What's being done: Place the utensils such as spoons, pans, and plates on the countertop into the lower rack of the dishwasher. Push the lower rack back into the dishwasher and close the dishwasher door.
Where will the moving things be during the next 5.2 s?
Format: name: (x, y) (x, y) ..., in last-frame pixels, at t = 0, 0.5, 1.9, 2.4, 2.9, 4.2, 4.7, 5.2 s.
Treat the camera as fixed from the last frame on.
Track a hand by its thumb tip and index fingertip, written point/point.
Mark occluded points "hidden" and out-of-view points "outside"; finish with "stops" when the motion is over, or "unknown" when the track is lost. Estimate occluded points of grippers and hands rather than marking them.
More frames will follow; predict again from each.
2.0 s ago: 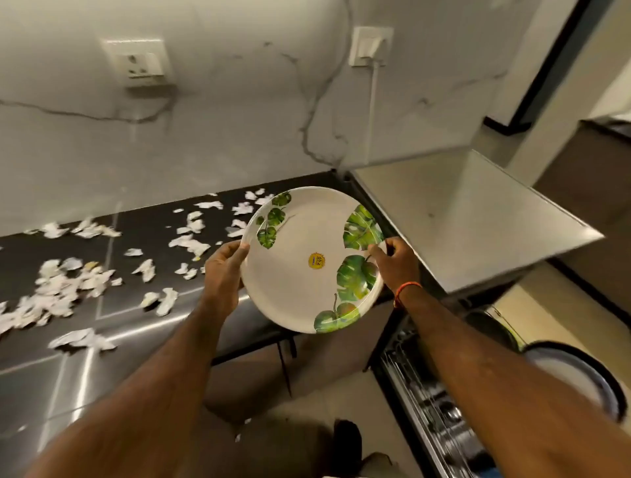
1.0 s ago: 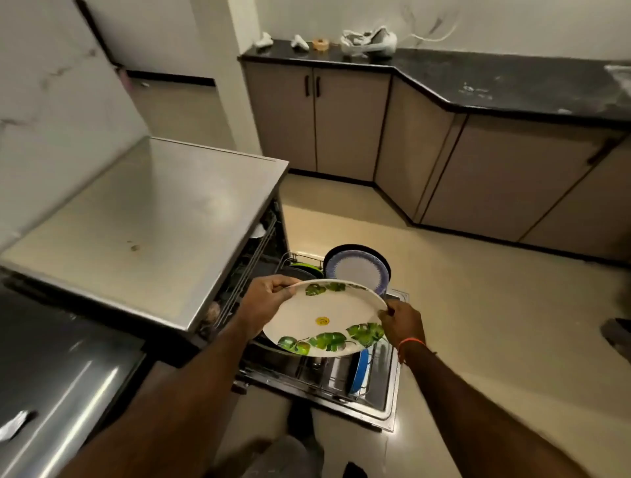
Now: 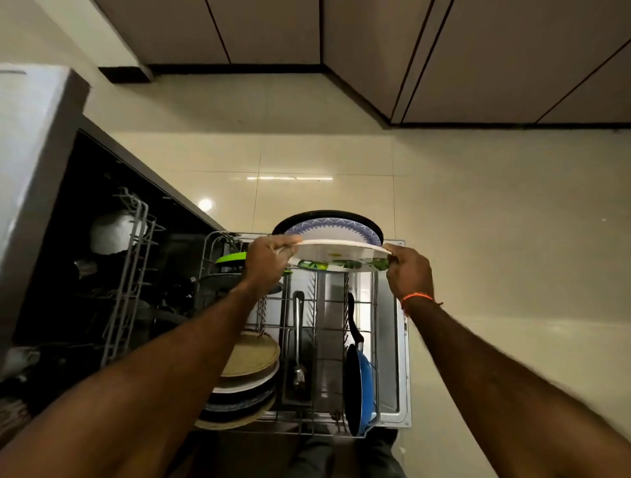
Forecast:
white plate with green leaf print: (338, 255) (331, 259) (349, 294) stops
lower wire dishwasher rack: (294, 335) (294, 335) (294, 335) (294, 335) (294, 335) (215, 325) (175, 322) (156, 321)
left hand: (293, 249)/(296, 238) (297, 251)/(297, 234) outside outside (459, 397)/(415, 402) (282, 346)/(262, 332) (218, 342)/(204, 334) (214, 336)/(178, 336)
right hand: (394, 263)/(384, 248) (374, 266)/(368, 255) (408, 414)/(353, 370) (517, 437)/(438, 405) (443, 299)/(411, 309) (286, 302)/(273, 312) (245, 299)/(217, 302) (220, 300)/(179, 300)

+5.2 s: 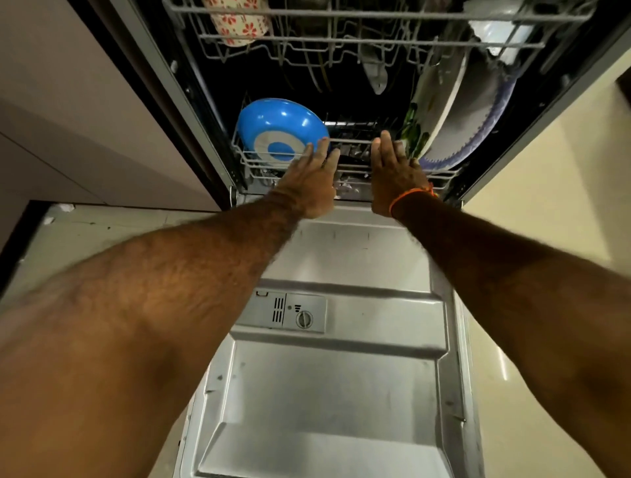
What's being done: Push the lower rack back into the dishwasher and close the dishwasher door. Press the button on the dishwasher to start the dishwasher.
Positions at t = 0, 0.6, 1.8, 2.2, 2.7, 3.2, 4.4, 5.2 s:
lower wire dishwasher rack: (345, 133) (347, 157) (347, 157) (347, 157) hidden hidden hidden hidden
steel dishwasher door: (330, 340) (330, 340) (333, 349) (364, 298) outside outside outside outside
left hand: (330, 189)/(333, 146) (330, 385)/(318, 326) outside outside/(268, 263) unknown
right hand: (376, 196)/(380, 142) (388, 387)/(388, 342) outside outside unknown

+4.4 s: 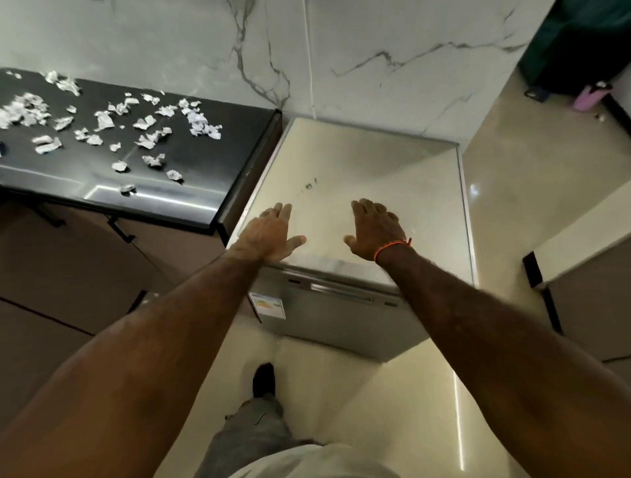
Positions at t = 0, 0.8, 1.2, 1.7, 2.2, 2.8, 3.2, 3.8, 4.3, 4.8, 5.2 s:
left hand: (305, 236)/(285, 201) (265, 49)/(250, 9) (264, 33)/outside (258, 61)/(248, 28) (260, 167)/(252, 141) (229, 281)/(225, 236) (233, 322)/(232, 278) (224, 324)/(226, 286) (224, 323)/(227, 286) (228, 320)/(233, 283) (230, 329)/(235, 291)
right hand: (345, 238)/(356, 203) (295, 75)/(300, 42) (281, 29)/(282, 1) (284, 62)/(286, 32) (289, 172)/(295, 148) (266, 278)/(278, 253) (260, 331)/(265, 302) (251, 322)/(250, 289) (250, 325)/(251, 286) (241, 325)/(248, 290) (255, 334)/(258, 301)

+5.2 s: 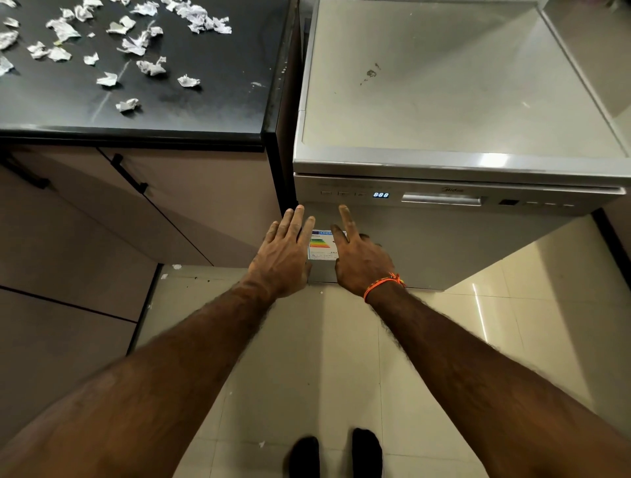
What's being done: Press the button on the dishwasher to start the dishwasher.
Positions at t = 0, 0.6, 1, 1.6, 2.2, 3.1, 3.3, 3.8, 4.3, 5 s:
left hand: (312, 264)/(309, 215) (321, 264)/(316, 216) (325, 265)/(320, 217) (320, 262)/(318, 214) stops
right hand: (341, 265)/(337, 225) (344, 261)/(342, 222) (347, 258)/(345, 219) (336, 257)/(337, 207) (338, 263)/(343, 204) (338, 259)/(342, 214) (336, 261)/(339, 207) (334, 256)/(337, 228) (335, 252)/(340, 218) (336, 259)/(340, 206)

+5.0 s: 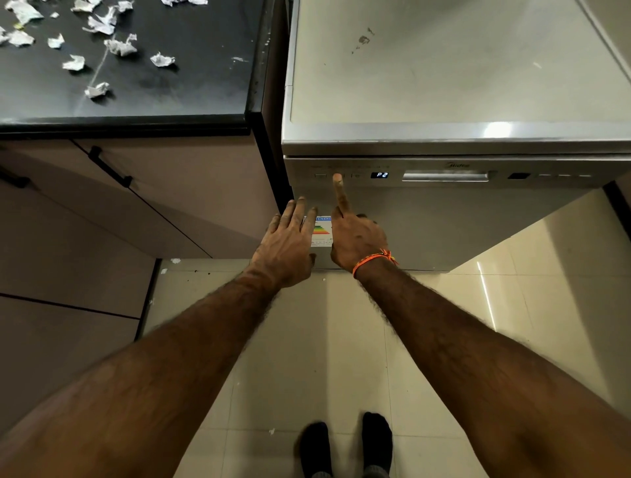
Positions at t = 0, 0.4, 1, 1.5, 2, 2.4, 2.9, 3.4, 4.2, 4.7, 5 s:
left hand: (314, 254)/(310, 205) (311, 255)/(307, 206) (326, 251)/(323, 201) (330, 248)/(324, 200) (322, 249)/(316, 198) (315, 250)/(309, 201) (455, 253)/(446, 201) (519, 249)/(515, 195) (518, 245)/(510, 185) (566, 261)/(526, 175) (519, 255)/(458, 169)
right hand: (335, 247)/(337, 190) (336, 242)/(342, 215) (347, 247)/(353, 208) (345, 245)/(352, 215) (335, 245)/(340, 205) (342, 246)/(342, 216) (519, 242)/(519, 221) (571, 239)/(566, 217) (576, 241)/(576, 215) outside (600, 229)/(582, 159)

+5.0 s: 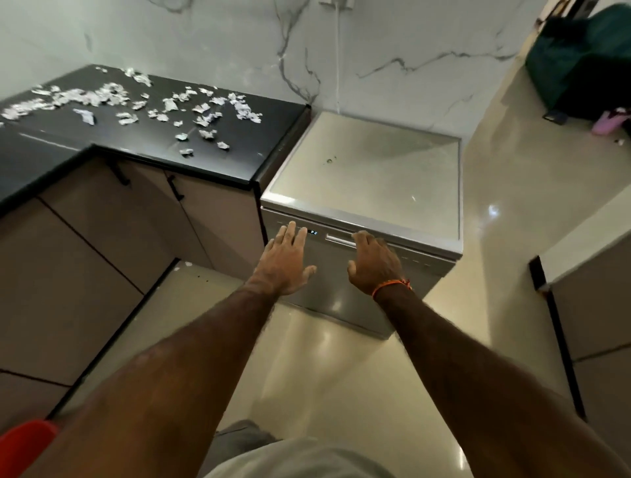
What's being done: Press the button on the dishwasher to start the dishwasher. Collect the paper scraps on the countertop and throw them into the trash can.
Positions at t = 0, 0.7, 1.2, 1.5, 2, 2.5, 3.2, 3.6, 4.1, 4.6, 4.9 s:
bunch of white paper scraps: (207, 113) (207, 113) (207, 113) (207, 113) (221, 129) (222, 134) (228, 136) (221, 136) (216, 140) (214, 144) (209, 144)
left hand: (315, 266)/(300, 224) (206, 203)/(188, 174) (176, 166)/(157, 144) (175, 155)/(155, 138) (164, 137)/(148, 128) (154, 124)/(147, 116) (209, 124)/(210, 115) (194, 110)/(192, 112) (191, 109)/(191, 106) (187, 113)/(189, 105) (180, 110)/(180, 103)
right hand: (351, 265)/(355, 237) (247, 205)/(248, 185) (215, 164)/(218, 148) (207, 152)/(216, 134) (175, 133)/(201, 121) (195, 117)/(213, 113) (239, 113)/(249, 107) (216, 107)/(220, 106) (221, 96)/(229, 95) (198, 91)/(207, 89) (190, 88)/(195, 85)

